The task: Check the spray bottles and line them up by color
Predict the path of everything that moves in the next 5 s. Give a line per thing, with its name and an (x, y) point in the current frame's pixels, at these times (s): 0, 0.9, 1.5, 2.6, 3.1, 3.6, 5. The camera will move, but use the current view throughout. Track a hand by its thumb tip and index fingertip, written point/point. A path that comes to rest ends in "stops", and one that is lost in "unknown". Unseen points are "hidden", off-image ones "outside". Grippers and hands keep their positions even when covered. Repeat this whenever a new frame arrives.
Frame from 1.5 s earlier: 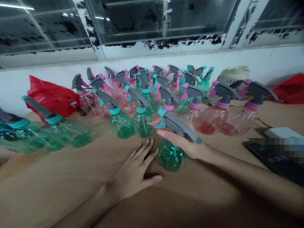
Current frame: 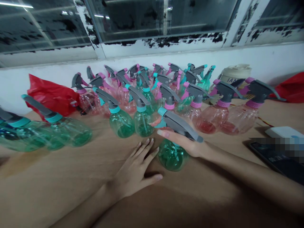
green spray bottle with grey and teal trigger: (172, 146) (172, 147) (172, 148) (92, 182) (86, 143) (92, 129) (94, 125)
green spray bottle with grey and teal trigger: (120, 120) (120, 120) (120, 120) (120, 120) (120, 120) (118, 122) (167, 160)
left hand: (161, 177)/(159, 148) (162, 178)/(160, 147) (162, 177)/(160, 147) (107, 186)/(102, 162) (96, 148)/(82, 138) (97, 132)/(85, 121) (175, 186)/(162, 153)
right hand: (160, 135)/(156, 129) (160, 135)/(154, 125) (160, 138)/(155, 128) (54, 197)/(56, 149) (94, 105)/(107, 95) (102, 104)/(112, 100) (163, 180)/(154, 132)

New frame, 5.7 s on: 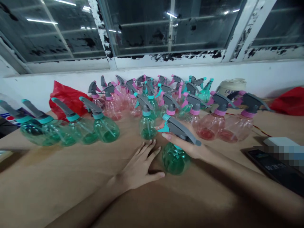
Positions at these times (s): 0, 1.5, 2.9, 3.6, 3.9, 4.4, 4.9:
right hand: (164, 136)/(160, 132) (164, 138)/(158, 126) (165, 138)/(161, 127) (165, 138)/(160, 125) (165, 138)/(160, 127) (164, 136)/(166, 139) (165, 141)/(159, 131)

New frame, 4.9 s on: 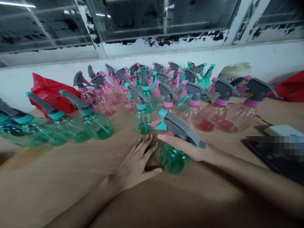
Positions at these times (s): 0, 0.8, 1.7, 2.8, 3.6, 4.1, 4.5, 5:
green spray bottle with grey and teal trigger: (174, 149) (174, 149) (174, 148) (173, 148) (174, 148) (173, 147) (173, 148) (152, 154)
left hand: (161, 171)/(158, 143) (161, 171)/(159, 142) (161, 171)/(158, 144) (160, 171)/(158, 144) (161, 171)/(157, 144) (160, 170)/(157, 144) (160, 170)/(158, 144) (148, 167)/(140, 137)
right hand: (161, 138)/(154, 127) (159, 141)/(151, 128) (159, 138)/(153, 123) (160, 137)/(155, 126) (160, 137)/(155, 123) (160, 137)/(155, 124) (160, 137)/(155, 123) (129, 143)/(135, 134)

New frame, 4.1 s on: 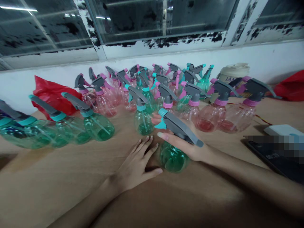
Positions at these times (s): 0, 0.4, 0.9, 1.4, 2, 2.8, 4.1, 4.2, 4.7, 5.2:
green spray bottle with grey and teal trigger: (173, 148) (173, 148) (152, 154) (115, 145) (118, 124) (120, 121) stops
green spray bottle with grey and teal trigger: (143, 118) (143, 118) (143, 118) (143, 118) (139, 119) (152, 152) (179, 151) (179, 151) stops
left hand: (161, 171)/(158, 144) (161, 171)/(158, 145) (149, 167)/(141, 137) (117, 149)/(111, 138) (120, 126)/(113, 117) (159, 169)/(146, 141) (170, 178)/(163, 145) stops
right hand: (160, 137)/(155, 124) (160, 138)/(155, 124) (130, 143)/(136, 135) (95, 150)/(99, 111) (127, 99)/(141, 99) (138, 131)/(156, 135) (170, 135)/(164, 129) (169, 136)/(164, 130) (170, 134)/(166, 133) (170, 136)/(165, 126)

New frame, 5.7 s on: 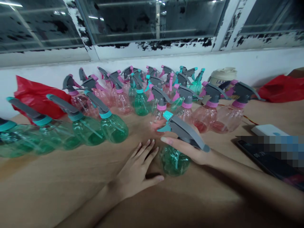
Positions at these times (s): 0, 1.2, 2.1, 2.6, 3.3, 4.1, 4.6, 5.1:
right hand: (163, 142)/(156, 127) (161, 136)/(158, 128) (162, 139)/(158, 129) (163, 136)/(163, 139) (163, 140)/(158, 128) (165, 138)/(161, 134) (164, 141)/(158, 131) (166, 143)/(158, 131)

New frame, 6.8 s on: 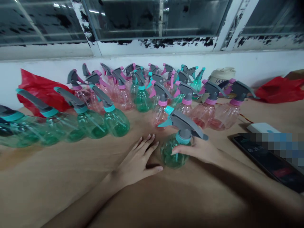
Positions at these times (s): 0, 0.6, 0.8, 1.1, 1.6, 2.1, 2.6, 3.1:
green spray bottle with grey and teal trigger: (177, 145) (156, 138) (144, 129) (139, 121) (138, 116) stops
pink spray bottle with grey and pink trigger: (161, 113) (161, 113) (161, 113) (161, 113) (161, 113) (163, 112) (172, 134) (195, 148)
left hand: (162, 170)/(159, 142) (138, 173)/(137, 152) (126, 177)/(126, 155) (130, 181)/(130, 158) (136, 178)/(136, 156) (161, 164)/(159, 147) (163, 154)/(155, 131) (186, 169)/(177, 139)
right hand: (168, 148)/(165, 131) (150, 147)/(158, 123) (135, 134)/(148, 118) (132, 123)/(143, 108) (143, 122)/(151, 110) (157, 113)/(167, 103) (166, 141)/(173, 127) (185, 131)/(177, 119)

